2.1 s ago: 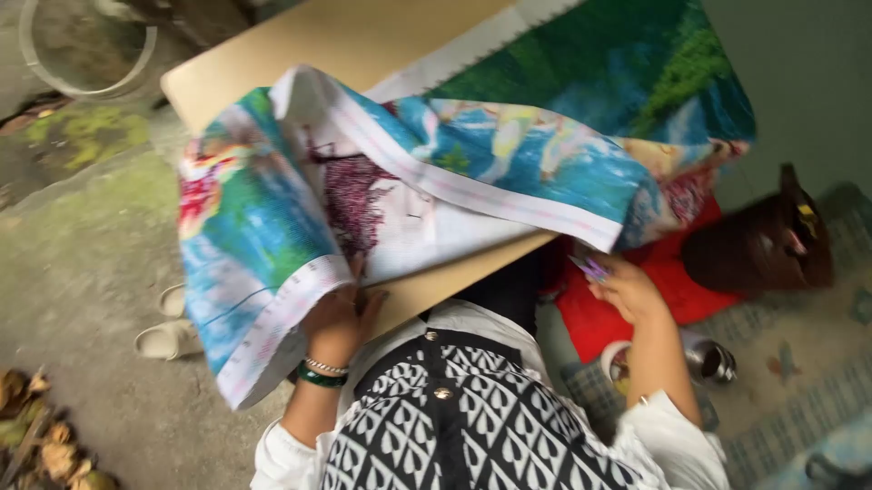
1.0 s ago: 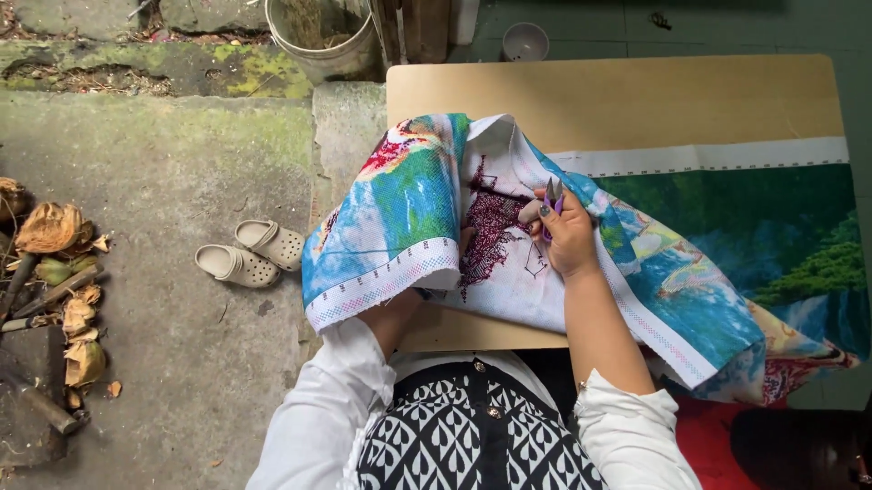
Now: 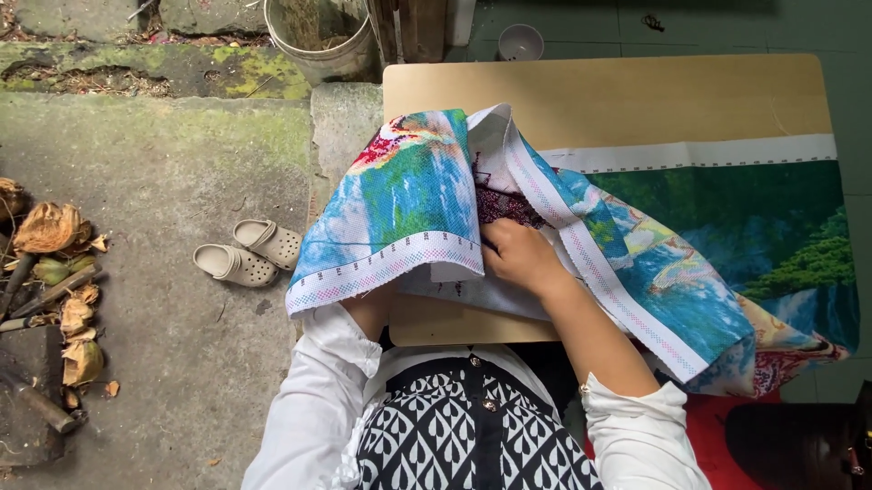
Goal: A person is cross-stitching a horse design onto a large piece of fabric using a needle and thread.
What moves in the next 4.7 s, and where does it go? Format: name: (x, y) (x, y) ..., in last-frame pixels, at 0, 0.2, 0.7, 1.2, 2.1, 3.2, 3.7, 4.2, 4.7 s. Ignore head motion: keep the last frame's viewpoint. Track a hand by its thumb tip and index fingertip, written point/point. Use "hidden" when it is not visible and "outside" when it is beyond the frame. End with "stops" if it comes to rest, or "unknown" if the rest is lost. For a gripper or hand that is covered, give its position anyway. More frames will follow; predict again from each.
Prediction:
horse-print cross-stitch fabric: (559, 238) (558, 237) (553, 240) (559, 235) (566, 244) (565, 242) (560, 237) (529, 211) (528, 210)
purple thread snips: (564, 215) (572, 215) (594, 217) (581, 219) (559, 220) hidden (562, 179) (572, 180) (573, 182)
left hand: (434, 265)/(437, 269) (436, 273)/(444, 275) (113, 337)/(137, 319) (387, 264)/(405, 223) (516, 159)/(518, 161) (510, 307)/(543, 293) (520, 310)/(543, 296) (383, 175)/(378, 131) (338, 162)/(376, 93)
right hand: (483, 249)/(481, 238) (487, 244)/(488, 241) (590, 211)/(570, 208) (545, 253)/(528, 241) (555, 183)/(540, 182) (531, 194)/(577, 165) (558, 176)/(572, 163) (575, 179)/(571, 167) (575, 179)/(572, 166)

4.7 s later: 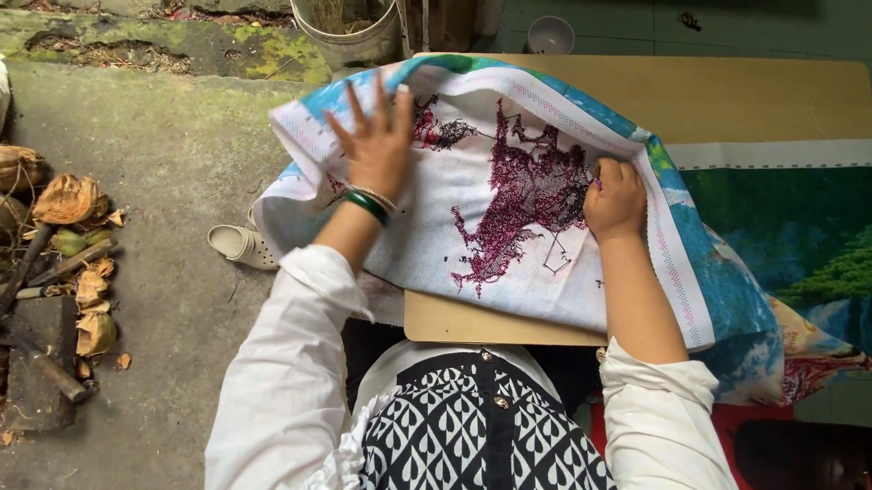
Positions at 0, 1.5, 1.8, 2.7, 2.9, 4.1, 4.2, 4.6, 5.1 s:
horse-print cross-stitch fabric: (552, 211) (561, 236) (564, 229) (563, 223) (564, 224) (535, 203) (537, 204) (533, 217) (524, 219)
purple thread snips: (598, 184) (587, 222) (568, 230) (612, 216) (615, 218) (599, 233) (603, 236) (608, 226) (417, 211)
left hand: (362, 151)/(406, 83) (555, 185)/(559, 186) (554, 181)/(562, 182) (173, 216)/(119, 191) (244, 214)/(217, 181) unknown
right hand: (601, 181)/(599, 168) (588, 217)/(579, 203) (558, 232)/(562, 227) (593, 218)/(585, 209) (593, 224)/(589, 203) (591, 230)/(589, 207) (596, 232)/(592, 208) (602, 225)/(595, 205) (419, 185)/(392, 207)

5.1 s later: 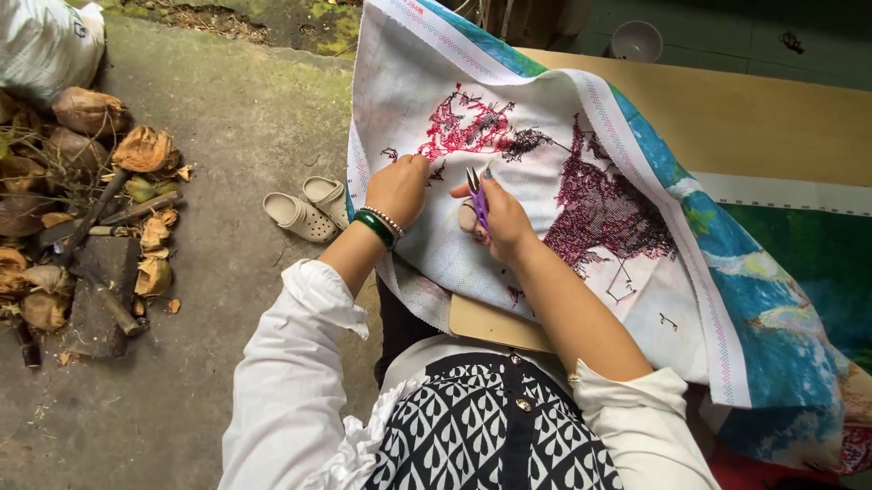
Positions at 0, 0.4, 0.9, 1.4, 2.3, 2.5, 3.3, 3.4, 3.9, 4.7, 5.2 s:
purple thread snips: (478, 201) (456, 210) (454, 216) (451, 216) (488, 207) (488, 208) (473, 217) (475, 219) (457, 215) stops
left hand: (418, 179)/(418, 177) (423, 180)/(424, 178) (426, 175)/(432, 162) (426, 197)/(425, 189) (417, 194)/(427, 192) (422, 185)/(426, 183) (410, 213)/(400, 207) (420, 207)/(408, 196) (407, 218)/(403, 215) (404, 213)/(398, 212) (405, 201)/(401, 198)
right hand: (486, 175)/(454, 194) (457, 188)/(441, 203) (449, 192)/(437, 211) (442, 196)/(436, 216) (502, 177)/(453, 200) (501, 178)/(453, 200) (465, 192)/(449, 199) (465, 193)/(449, 201) (448, 199)/(441, 204) (446, 211)/(438, 221) (437, 221)/(436, 218)

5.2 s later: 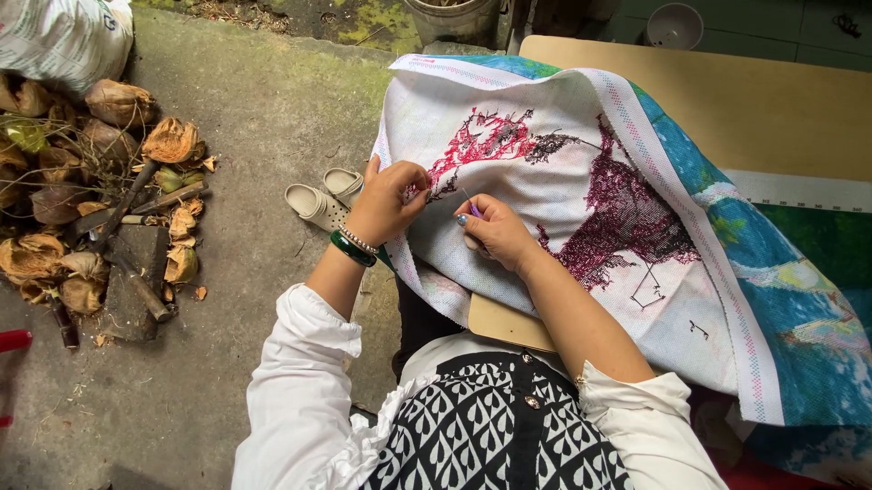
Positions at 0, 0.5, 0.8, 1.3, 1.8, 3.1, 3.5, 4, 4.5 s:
horse-print cross-stitch fabric: (606, 225) (606, 224) (607, 224) (606, 225) (609, 229) (637, 235) (646, 236) (653, 239) (677, 247)
purple thread snips: (474, 212) (478, 206) (471, 209) (477, 218) (470, 219) (697, 260) (747, 259) (768, 316) (790, 376)
left hand: (425, 196)/(421, 194) (443, 170)/(446, 158) (442, 166)/(445, 151) (458, 152)/(470, 150) (435, 214)/(437, 208) (519, 241)/(522, 186) (477, 201)/(494, 176) (464, 150)/(471, 148) (460, 162)/(456, 139)
right hand: (458, 217)/(456, 214) (461, 212)/(461, 209) (466, 202)/(459, 213) (470, 202)/(457, 215) (465, 197)/(453, 226) (716, 225)/(721, 202) (765, 212)/(745, 204) (546, 152)/(520, 160) (758, 353)/(817, 325)

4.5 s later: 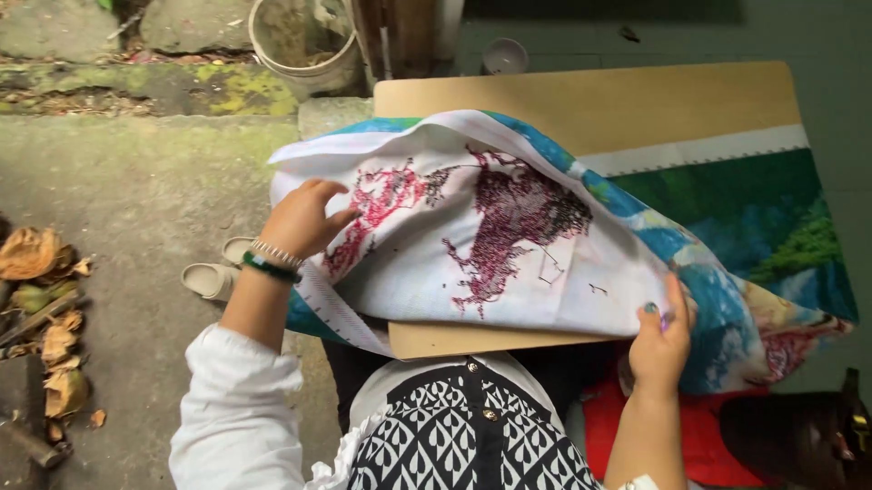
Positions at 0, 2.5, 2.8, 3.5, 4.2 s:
horse-print cross-stitch fabric: (552, 238) (608, 249) (597, 239) (588, 224) (567, 225)
purple thread snips: (666, 320) hidden hidden hidden (658, 301)
left hand: (349, 210)/(341, 189) (455, 341)/(461, 276) (449, 246)/(444, 200) (540, 324)/(533, 261) (469, 251)/(454, 214)

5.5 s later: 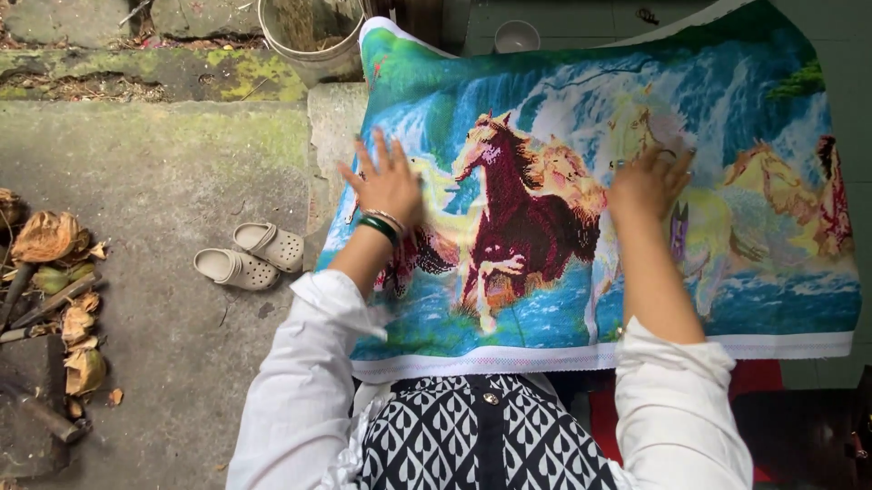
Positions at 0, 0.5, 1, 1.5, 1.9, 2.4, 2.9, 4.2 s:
horse-print cross-stitch fabric: (579, 204) (584, 206) (580, 200) (584, 207) (575, 219) (589, 221) (594, 204) (580, 196)
left hand: (423, 176)/(409, 146) (488, 273)/(475, 229) (463, 343)/(461, 299) (515, 220)/(505, 166) (512, 253)/(495, 190) (515, 148)/(510, 149) (527, 54)/(553, 38) (535, 226)/(537, 225)
right hand: (619, 165)/(651, 139) (557, 225)/(577, 192) (556, 283)/(578, 243) (569, 223)/(604, 194) (585, 227)/(611, 199) (604, 217)/(631, 181) (599, 215)/(628, 182) (619, 136)/(653, 113)

